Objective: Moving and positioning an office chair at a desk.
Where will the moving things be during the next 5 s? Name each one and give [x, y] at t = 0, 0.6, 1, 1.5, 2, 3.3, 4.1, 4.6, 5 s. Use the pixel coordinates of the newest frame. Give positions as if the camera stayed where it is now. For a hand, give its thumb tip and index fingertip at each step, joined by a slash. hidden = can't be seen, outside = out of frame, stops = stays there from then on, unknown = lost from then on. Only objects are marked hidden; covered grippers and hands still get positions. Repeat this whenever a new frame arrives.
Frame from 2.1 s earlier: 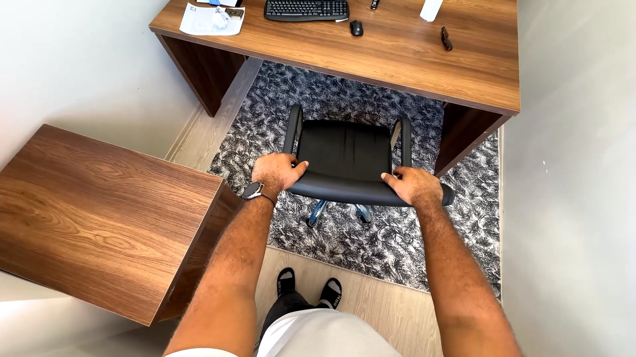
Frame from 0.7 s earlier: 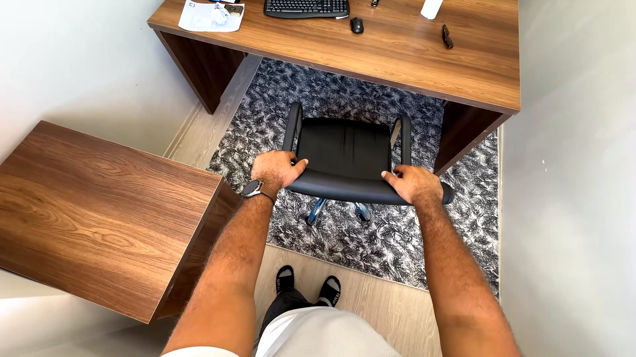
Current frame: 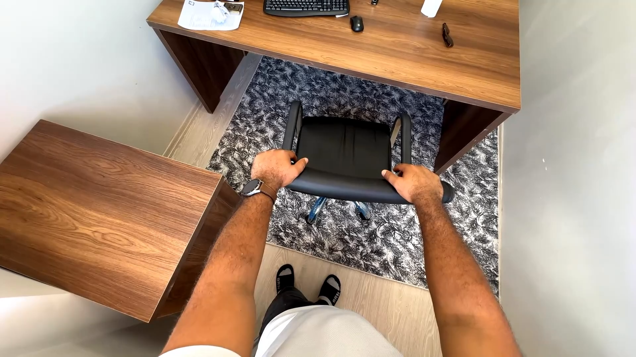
left hand: [306, 161]/[293, 162] [306, 161]/[293, 162] [306, 162]/[293, 162] [309, 158]/[295, 162] outside/[493, 342] [303, 160]/[291, 164] stops

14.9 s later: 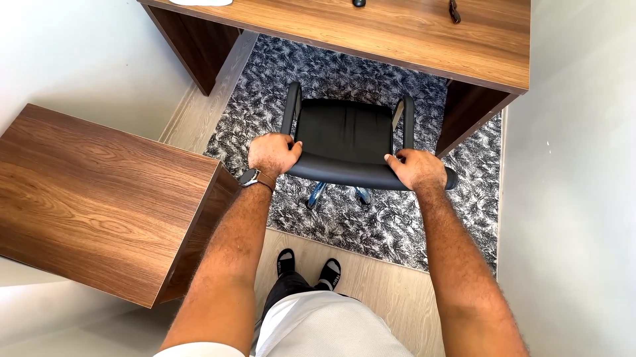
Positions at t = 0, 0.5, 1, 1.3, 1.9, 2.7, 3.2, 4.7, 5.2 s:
left hand: [300, 144]/[291, 148] [301, 144]/[292, 148] [301, 144]/[292, 147] [300, 143]/[292, 147] [301, 144]/[290, 149] [523, 356]/[496, 340] [399, 180]/[396, 165] [305, 148]/[294, 150] [304, 148]/[293, 151]
right hand: [388, 157]/[399, 160] [388, 156]/[400, 161] [386, 157]/[401, 158] [382, 161]/[398, 161] [363, 161]/[376, 166] [367, 163]/[379, 167] [365, 162]/[377, 161] [361, 162]/[374, 166] [360, 163]/[373, 165]

